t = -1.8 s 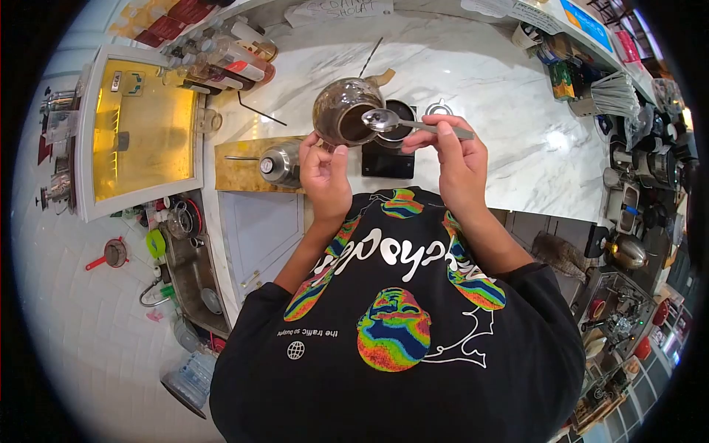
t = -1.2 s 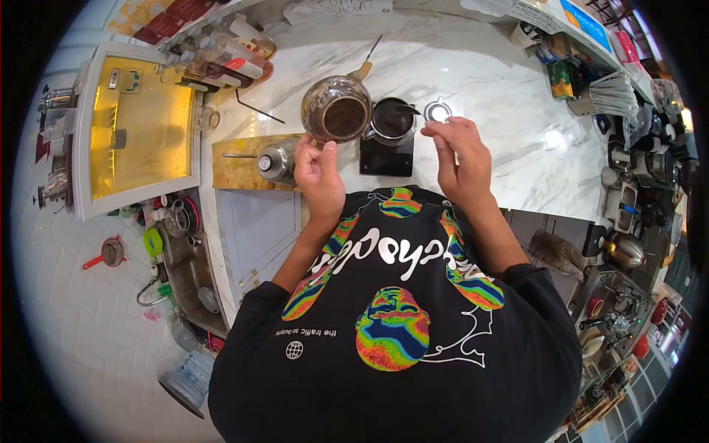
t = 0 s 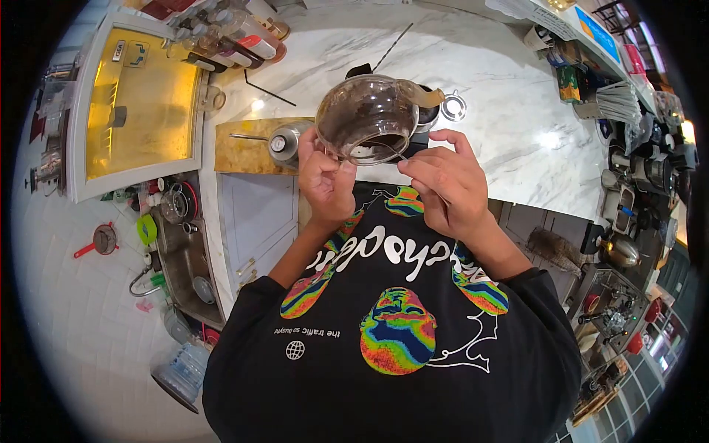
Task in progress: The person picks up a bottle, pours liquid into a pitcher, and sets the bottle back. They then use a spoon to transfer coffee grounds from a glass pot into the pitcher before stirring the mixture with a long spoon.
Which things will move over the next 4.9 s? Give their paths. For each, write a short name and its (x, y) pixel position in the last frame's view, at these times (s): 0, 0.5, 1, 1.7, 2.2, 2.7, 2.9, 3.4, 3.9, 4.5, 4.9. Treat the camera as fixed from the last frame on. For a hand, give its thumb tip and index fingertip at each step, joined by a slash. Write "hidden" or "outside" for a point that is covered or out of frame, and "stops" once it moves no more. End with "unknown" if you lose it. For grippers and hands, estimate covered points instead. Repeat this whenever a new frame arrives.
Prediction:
glass teapot with coffee grounds: (368, 117) (368, 109) (363, 111) (369, 93) (370, 94) (376, 99) (377, 99) stops
short metal spoon: (400, 157) (391, 153) (381, 154) (381, 135) (382, 135) (389, 144) (395, 143) stops
left hand: (352, 157)/(340, 168) (345, 150)/(332, 158) (339, 150)/(326, 156) (343, 129)/(331, 136) (343, 130)/(330, 137) (346, 136)/(333, 141) (349, 136)/(334, 142) (348, 135)/(332, 141) (353, 135)/(336, 141) stops
right hand: (408, 177)/(404, 164) (400, 177)/(393, 162) (389, 177)/(380, 165) (388, 158)/(382, 141) (386, 162)/(382, 144) (392, 167)/(388, 153) (399, 167)/(397, 155) (401, 166)/(398, 154) (403, 162)/(400, 150) stops

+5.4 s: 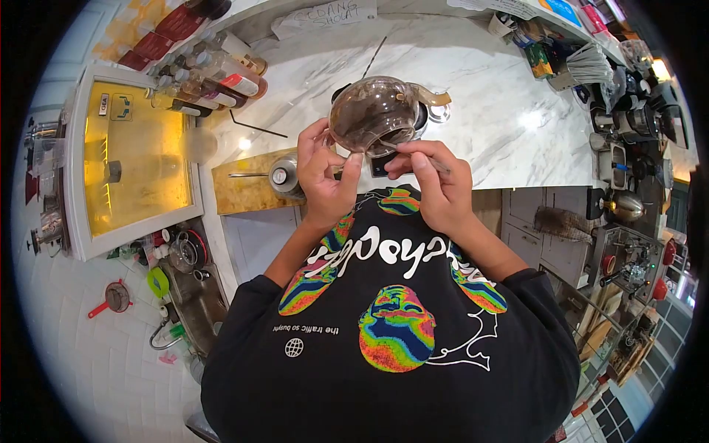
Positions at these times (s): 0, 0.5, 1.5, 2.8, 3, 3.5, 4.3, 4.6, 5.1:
glass teapot with coffee grounds: (376, 114) (377, 111) (352, 96) (371, 113) (375, 117) stops
short metal spoon: (403, 151) (416, 134) (457, 115) (411, 151) (413, 152) (402, 153) (394, 159) (404, 158) (406, 163)
left hand: (357, 154)/(344, 161) (359, 146)/(348, 158) (342, 127)/(336, 144) (352, 151)/(341, 159) (355, 155)/(343, 163) stops
right hand: (412, 155)/(398, 148) (438, 129)/(415, 125) (481, 117)/(463, 110) (420, 168)/(417, 156) (417, 169)/(415, 158) (409, 171)/(407, 158) (399, 180)/(393, 166) (417, 180)/(410, 169) (420, 183)/(410, 172)

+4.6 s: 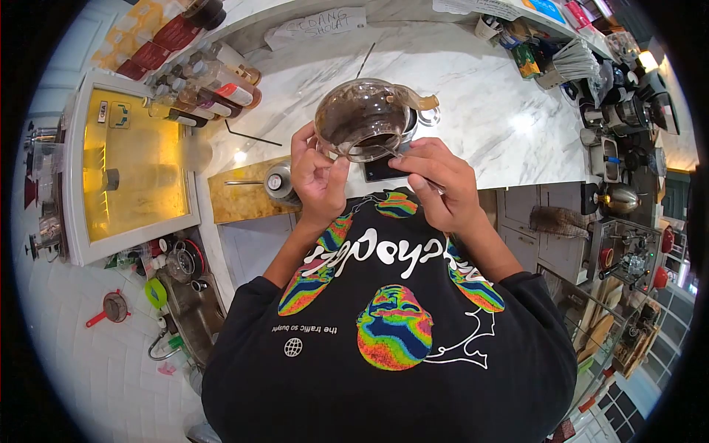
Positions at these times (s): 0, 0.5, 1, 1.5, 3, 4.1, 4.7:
short metal spoon: (393, 154) (395, 158) (391, 161) (399, 157) (405, 159) (408, 140) (418, 133)
right hand: (407, 174)/(399, 164) (410, 177)/(400, 166) (405, 180)/(395, 168) (415, 175)/(406, 165) (410, 167)/(405, 158) (434, 134)/(407, 133) (449, 129)/(423, 126)

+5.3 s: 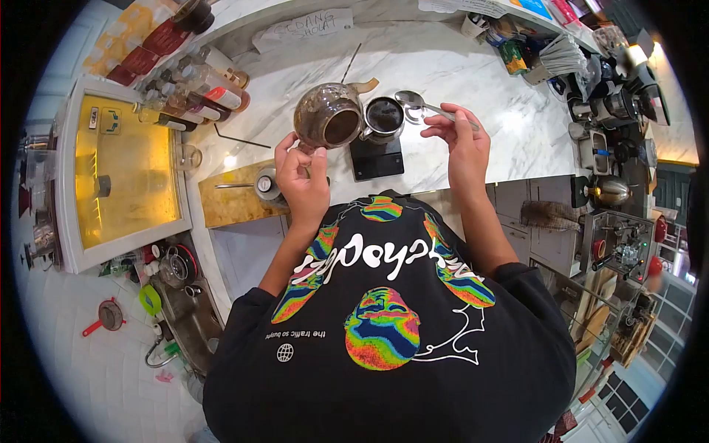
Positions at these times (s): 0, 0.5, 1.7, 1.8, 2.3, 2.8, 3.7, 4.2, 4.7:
glass teapot with coffee grounds: (329, 115) (324, 117) (415, 110) (423, 110) (428, 100) (442, 61) (393, 69) stops
short metal spoon: (435, 110) (430, 95) (454, 132) (455, 131) (457, 120) (469, 74) (402, 67) (404, 57) (404, 57)
left hand: (320, 147)/(313, 163) (318, 147)/(312, 165) (389, 137)/(382, 150) (403, 136)/(391, 150) (405, 121)/(396, 134) (353, 107)/(340, 93) (335, 115)/(326, 108) (334, 126)/(325, 119) (343, 134)/(334, 123)
right hand: (460, 109)/(440, 103) (450, 111)/(439, 97) (435, 138)/(440, 91) (435, 134)/(439, 89) (442, 123)/(445, 81) (450, 76)/(455, 47) (393, 74)/(399, 57) (399, 68)/(427, 43) (359, 52)/(364, 45)

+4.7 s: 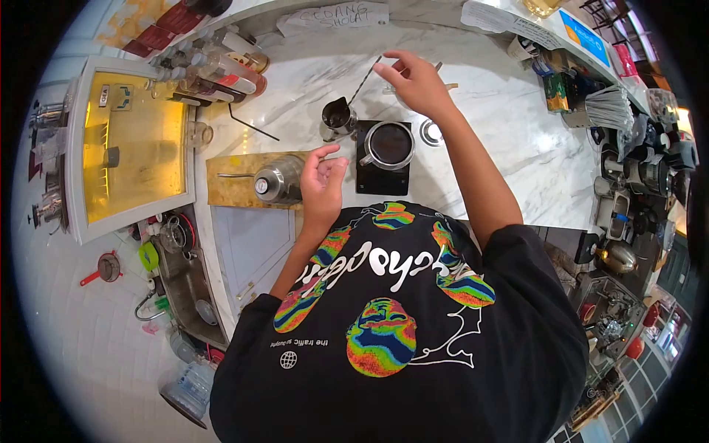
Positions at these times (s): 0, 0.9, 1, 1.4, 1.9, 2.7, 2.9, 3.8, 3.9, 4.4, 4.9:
long twisted bar spoon: (363, 82) (373, 115) (389, 122) (465, 182) (430, 190) (424, 197) (432, 196) (425, 197) (422, 192) (425, 192) (420, 194)
left hand: (342, 158)/(336, 143) (343, 174)/(340, 163) (344, 173)/(340, 161) (355, 165)/(352, 151) (370, 157)/(366, 157) (375, 155)/(367, 162) stops
right hand: (377, 66)/(388, 55) (400, 119)/(393, 114) (425, 126)/(415, 122) (528, 219)/(508, 203) (465, 217)/(456, 216) (446, 220)/(442, 219) (454, 221)/(451, 219) (449, 220)/(444, 219) (445, 215)/(440, 215) (450, 214)/(444, 212) (440, 216)/(435, 214)

